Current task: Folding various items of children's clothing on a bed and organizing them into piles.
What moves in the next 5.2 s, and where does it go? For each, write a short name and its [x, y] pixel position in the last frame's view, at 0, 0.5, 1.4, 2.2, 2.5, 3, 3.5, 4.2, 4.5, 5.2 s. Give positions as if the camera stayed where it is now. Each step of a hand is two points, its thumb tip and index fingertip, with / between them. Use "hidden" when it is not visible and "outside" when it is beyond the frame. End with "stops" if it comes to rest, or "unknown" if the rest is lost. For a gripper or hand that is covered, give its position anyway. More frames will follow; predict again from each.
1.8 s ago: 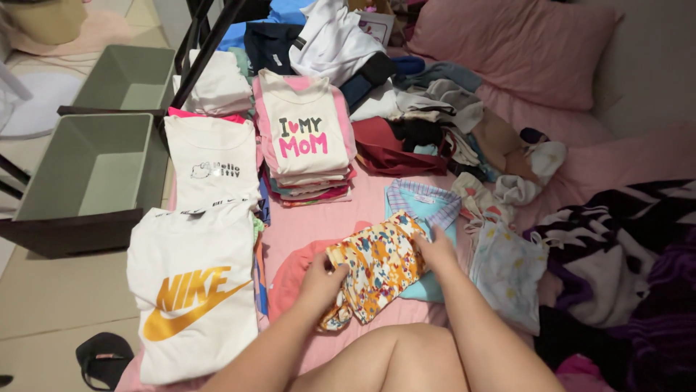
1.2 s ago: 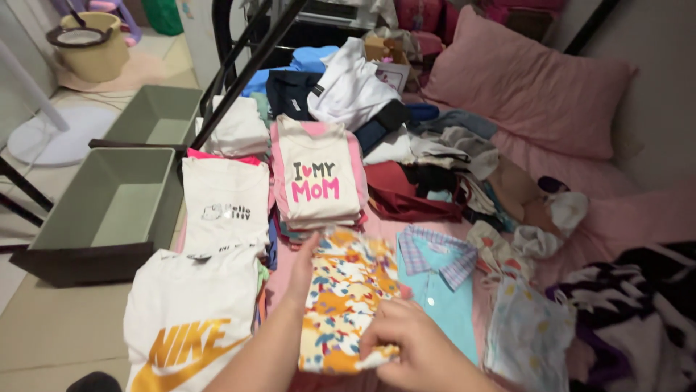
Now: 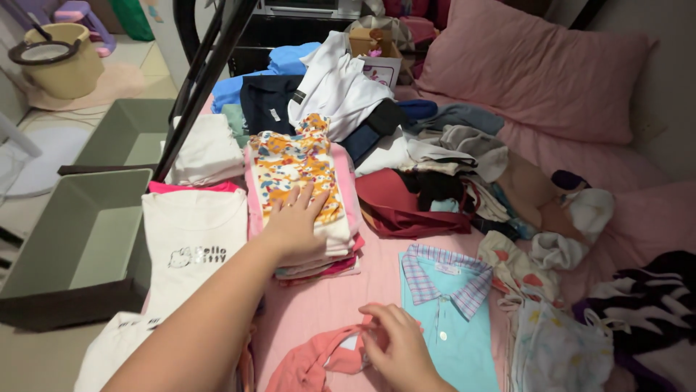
orange floral top: [296, 176] [288, 168] [292, 191] stops
coral printed T-shirt: [315, 362] [307, 380] [332, 349] [297, 357] [291, 346] [251, 383] outside [310, 352] [343, 343] [396, 315]
left hand: [323, 234]/[322, 189] [311, 206]/[319, 184] [340, 382]/[323, 334] outside/[301, 384] [247, 390]/[258, 357] outside outside [203, 357]/[241, 335] [170, 346]/[189, 337] outside/[330, 366]
right hand: [365, 338]/[364, 313] [364, 341]/[363, 312] [351, 353]/[343, 333] [314, 324]/[302, 321] [335, 307]/[321, 303] [348, 321]/[341, 305] outside/[262, 375] [385, 302]/[350, 296] [464, 278]/[450, 266] [412, 243]/[415, 219]

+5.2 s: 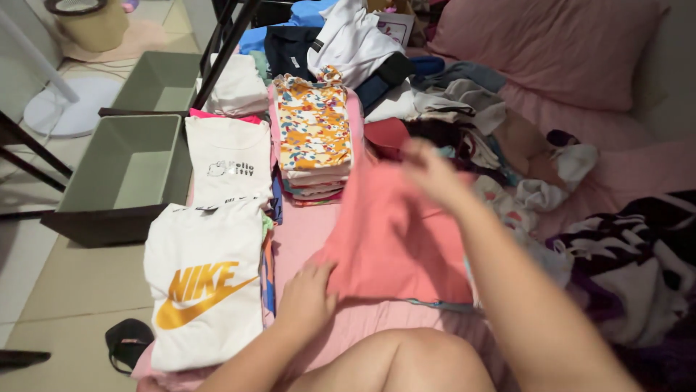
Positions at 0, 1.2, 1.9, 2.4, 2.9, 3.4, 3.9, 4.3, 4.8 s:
coral printed T-shirt: [391, 237] [419, 202] [395, 249] [392, 253] [391, 260] [396, 265] [391, 259] [393, 274] [393, 277]
left hand: [332, 284]/[335, 260] [321, 191]/[322, 183] [306, 231]/[299, 234] [306, 260]/[297, 246] [294, 275]/[287, 261] [336, 212]/[322, 212] [321, 202]/[309, 202] [300, 226]/[306, 230] [308, 219]/[300, 231]
right hand: [408, 172]/[412, 153] [542, 250]/[541, 239] [490, 274]/[497, 261] [492, 295]/[485, 290] [483, 317]/[481, 308] [472, 238]/[473, 227] [477, 233]/[488, 227] [510, 272]/[503, 267] [482, 268]/[481, 258]

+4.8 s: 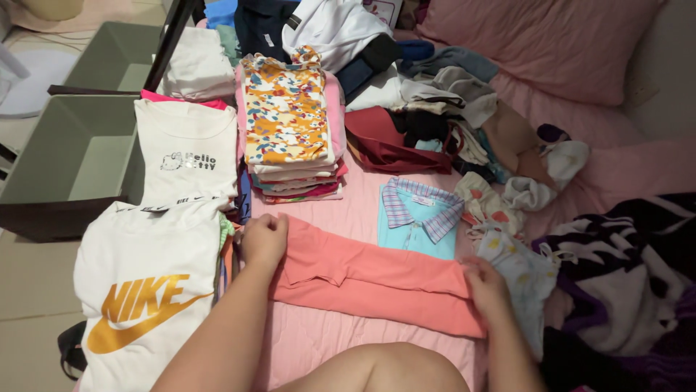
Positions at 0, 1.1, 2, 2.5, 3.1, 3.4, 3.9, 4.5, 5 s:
coral printed T-shirt: [375, 280] [373, 280] [368, 274] [380, 273] [379, 275] [377, 276] [406, 276] [350, 267] [342, 267]
left hand: [286, 217]/[277, 229] [299, 220]/[291, 211] [302, 240]/[305, 227] [357, 276]/[352, 243] [357, 280]/[352, 243] [357, 281]/[351, 244] [372, 284]/[361, 247] [332, 249]/[341, 239] [315, 252]/[318, 236]
right hand: [468, 270]/[468, 259] [443, 261]/[459, 238] [349, 250]/[352, 247] [461, 274]/[471, 254] [463, 277]/[470, 268] [471, 269]/[471, 271] [508, 245]/[491, 246] [379, 251]/[380, 233] [353, 273]/[357, 240]

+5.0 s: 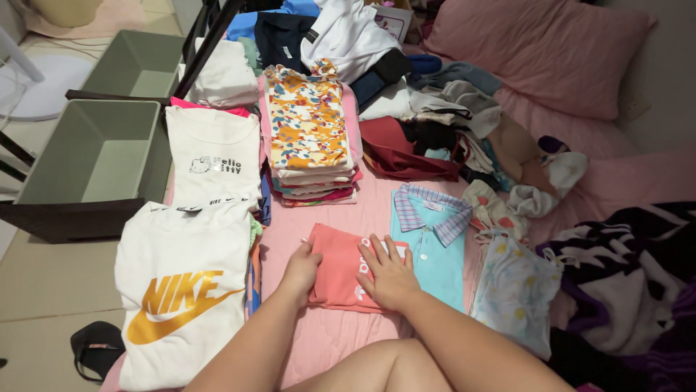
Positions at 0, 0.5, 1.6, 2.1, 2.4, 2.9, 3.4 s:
coral printed T-shirt: [348, 270] [355, 269] [336, 254] [331, 273] stops
left hand: [321, 256]/[323, 239] [360, 272]/[355, 240] [328, 236]/[365, 263] [311, 241]/[324, 241] [303, 228]/[284, 213] [357, 266]/[360, 244] [360, 265]/[360, 242]
right hand: [358, 277]/[362, 245] [358, 282]/[362, 246] [359, 282]/[354, 259] [338, 317]/[327, 314] [376, 284]/[376, 281] [374, 299]/[365, 298] [378, 314]/[374, 326]

